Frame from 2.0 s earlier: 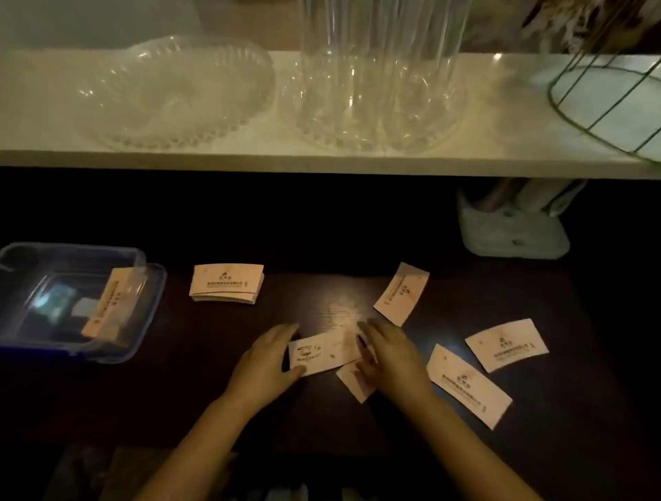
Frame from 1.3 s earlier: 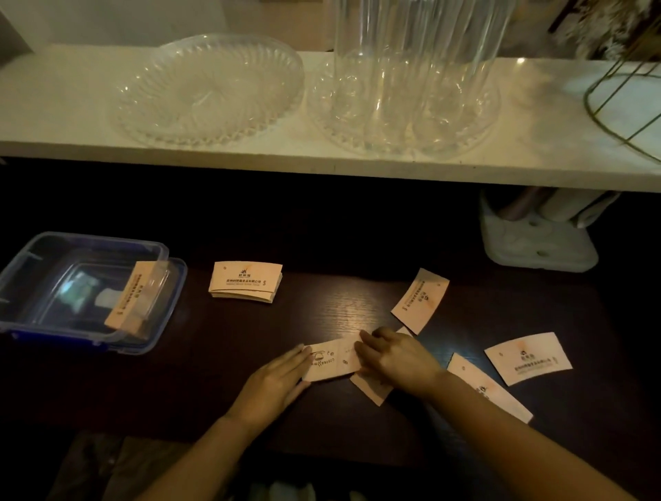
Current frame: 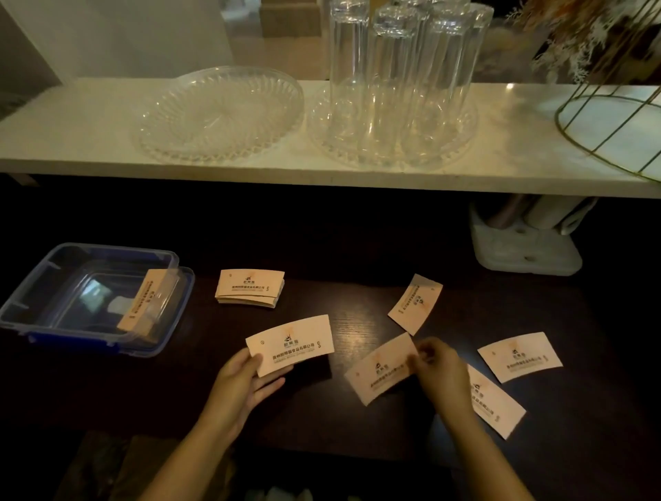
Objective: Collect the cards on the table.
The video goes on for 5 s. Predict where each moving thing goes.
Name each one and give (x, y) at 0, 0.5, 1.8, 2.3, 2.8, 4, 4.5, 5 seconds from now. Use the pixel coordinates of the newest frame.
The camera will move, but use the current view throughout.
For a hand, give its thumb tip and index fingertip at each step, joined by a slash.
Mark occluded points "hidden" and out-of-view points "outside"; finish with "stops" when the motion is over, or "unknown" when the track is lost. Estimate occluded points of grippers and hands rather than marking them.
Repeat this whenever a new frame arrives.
printed paper card: (290, 344) (334, 329) (339, 344) (331, 336) (334, 330) (286, 325) (288, 321) (309, 321)
printed paper card: (382, 369) (353, 358) (348, 370) hidden hidden hidden hidden hidden
printed paper card: (492, 402) (492, 402) (383, 369) (355, 366) (353, 358) hidden hidden hidden
printed paper card: (519, 356) (519, 356) (519, 356) (514, 353) (473, 334) (313, 342) (313, 343) hidden
printed paper card: (415, 304) (415, 304) (415, 304) (415, 304) (415, 304) (416, 300) (397, 282) (338, 353)
left hand: (262, 352)/(271, 342) (305, 350)/(317, 340) (332, 365)/(342, 354) (316, 369)/(321, 348) (316, 363)/(322, 340) (280, 364)/(273, 347) (280, 357)/(273, 338) (294, 360)/(290, 333)
right hand: (409, 355)/(409, 349) (375, 365)/(378, 364) (380, 391)/(410, 321) (498, 357)/(541, 338) (501, 346)/(499, 340) (400, 311)/(438, 309) (410, 304)/(412, 294) (362, 353)/(368, 304)

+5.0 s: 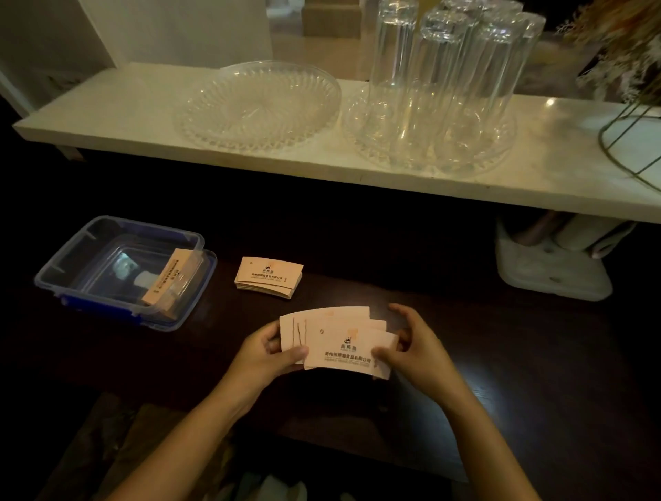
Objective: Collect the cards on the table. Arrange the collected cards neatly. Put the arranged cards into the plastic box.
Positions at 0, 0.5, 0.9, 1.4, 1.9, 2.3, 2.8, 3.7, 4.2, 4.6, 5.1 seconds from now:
printed paper card: (349, 349) (339, 363) (340, 378) (326, 373) (318, 357) (260, 273) (266, 274) hidden hidden hidden hidden
stack of printed cards: (268, 277) (268, 277) (268, 277) (268, 277) (268, 277) (269, 281) (270, 286) (304, 330) (315, 340) stops
left hand: (306, 350)/(304, 323) (308, 340)/(316, 336) (307, 351)/(313, 340) (306, 385)/(310, 364) (292, 357)/(295, 334) (237, 272)/(234, 265) (246, 273)/(246, 271) (279, 308)/(285, 303) (288, 316)/(297, 313) (288, 324)/(300, 311) (300, 349)/(299, 311)
right hand: (373, 353)/(384, 305) (361, 369)/(358, 326) (360, 377)/(376, 340) (359, 382)/(360, 357) (349, 377)/(351, 348) (291, 277)/(297, 270) (288, 285)/(312, 269) (327, 355)/(327, 314) (334, 362)/(354, 320) (339, 356)/(360, 318) (339, 356)/(343, 328)

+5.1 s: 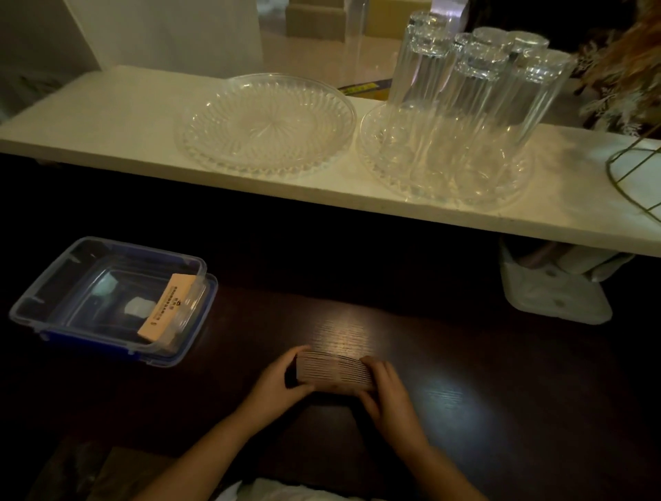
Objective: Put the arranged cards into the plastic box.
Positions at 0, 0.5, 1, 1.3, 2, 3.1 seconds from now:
printed paper card: hidden (305, 355) (243, 377) (155, 351) (137, 299) (151, 307)
stack of printed cards: (334, 372) (305, 354) (244, 377) (158, 352) (139, 300) (153, 307)
left hand: (315, 385)/(313, 344) (293, 347)/(297, 340) (233, 363)/(226, 342) (148, 337)/(152, 321) (132, 290)/(133, 285) (143, 293)/(155, 294)
right hand: (356, 391)/(359, 360) (317, 367)/(319, 356) (249, 361)/(249, 355) (166, 338)/(174, 324) (153, 321)/(169, 306) (153, 324)/(167, 306)

